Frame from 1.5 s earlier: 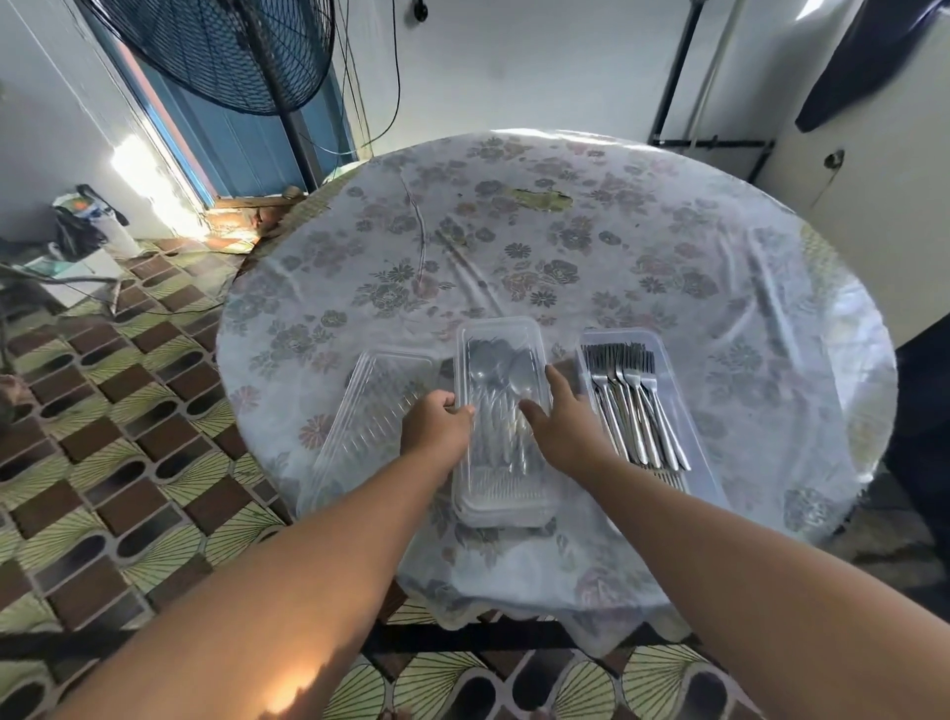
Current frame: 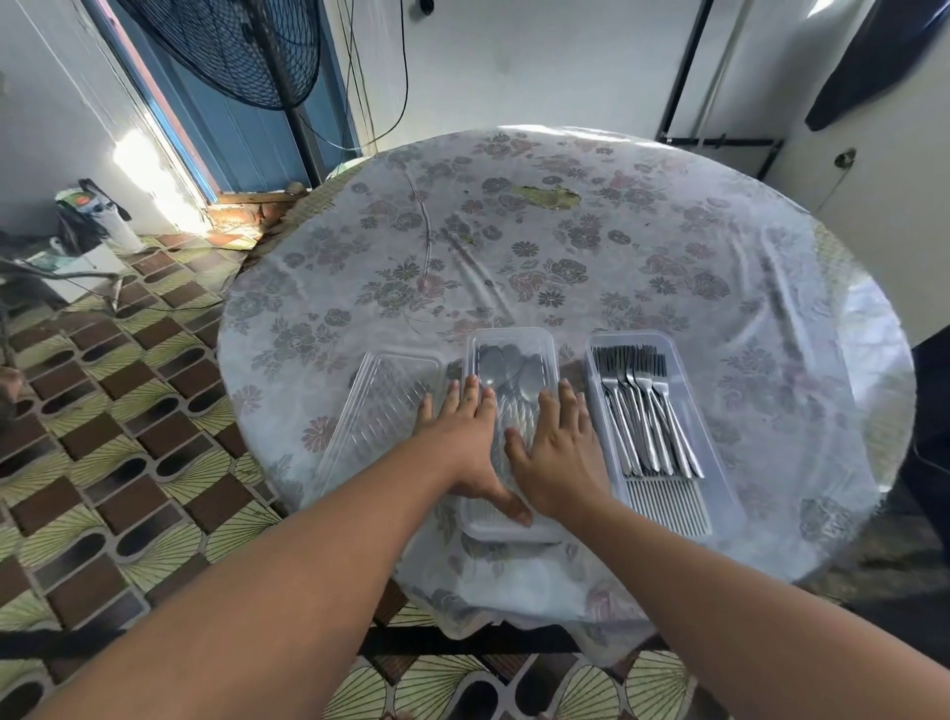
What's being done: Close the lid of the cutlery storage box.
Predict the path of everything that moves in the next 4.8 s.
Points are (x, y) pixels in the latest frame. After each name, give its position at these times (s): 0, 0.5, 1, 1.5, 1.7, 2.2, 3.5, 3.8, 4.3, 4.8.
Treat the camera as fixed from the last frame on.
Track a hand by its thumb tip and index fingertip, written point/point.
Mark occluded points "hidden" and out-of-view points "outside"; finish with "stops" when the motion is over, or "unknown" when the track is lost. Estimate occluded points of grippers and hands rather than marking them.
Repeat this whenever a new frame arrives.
clear plastic lid: (380, 430) (380, 430) (380, 430) (380, 430) (380, 430) (384, 451) (651, 436) stops
left hand: (532, 519)/(487, 381) (530, 521)/(498, 375) (534, 522)/(497, 375) (537, 522)/(494, 381) (523, 460)/(474, 378) (319, 456)/(316, 442) (667, 461)/(616, 410) (664, 459)/(620, 406) (693, 506)/(628, 393) (690, 506)/(634, 389)
right hand: (511, 424)/(550, 386) (507, 358)/(542, 323) (515, 370)/(553, 337) (528, 419)/(566, 383) (525, 415)/(561, 379) (398, 410)/(418, 378) (689, 417)/(702, 401) (686, 417)/(706, 397) (641, 390)/(652, 341) (595, 362)/(598, 327)

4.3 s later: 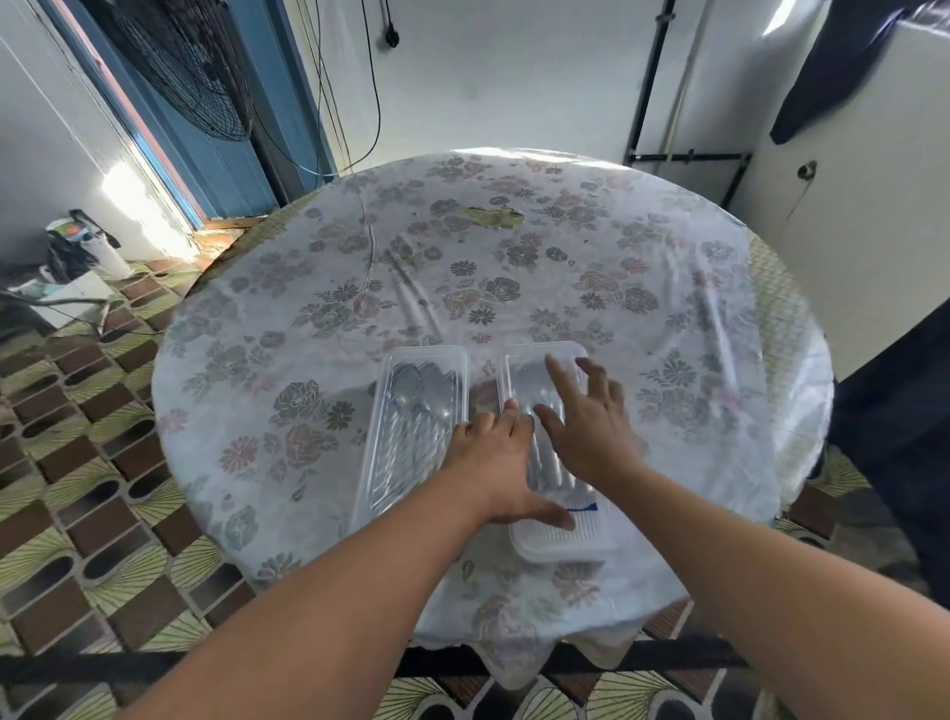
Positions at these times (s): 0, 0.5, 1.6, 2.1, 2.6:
left hand: (574, 520)/(527, 407) (573, 519)/(535, 403) (577, 511)/(519, 414) (567, 507)/(524, 423) (564, 506)/(520, 438)
right hand: (539, 405)/(553, 356) (499, 378)/(509, 343) (567, 486)/(584, 438) (497, 377)/(497, 347) (511, 387)/(516, 349)

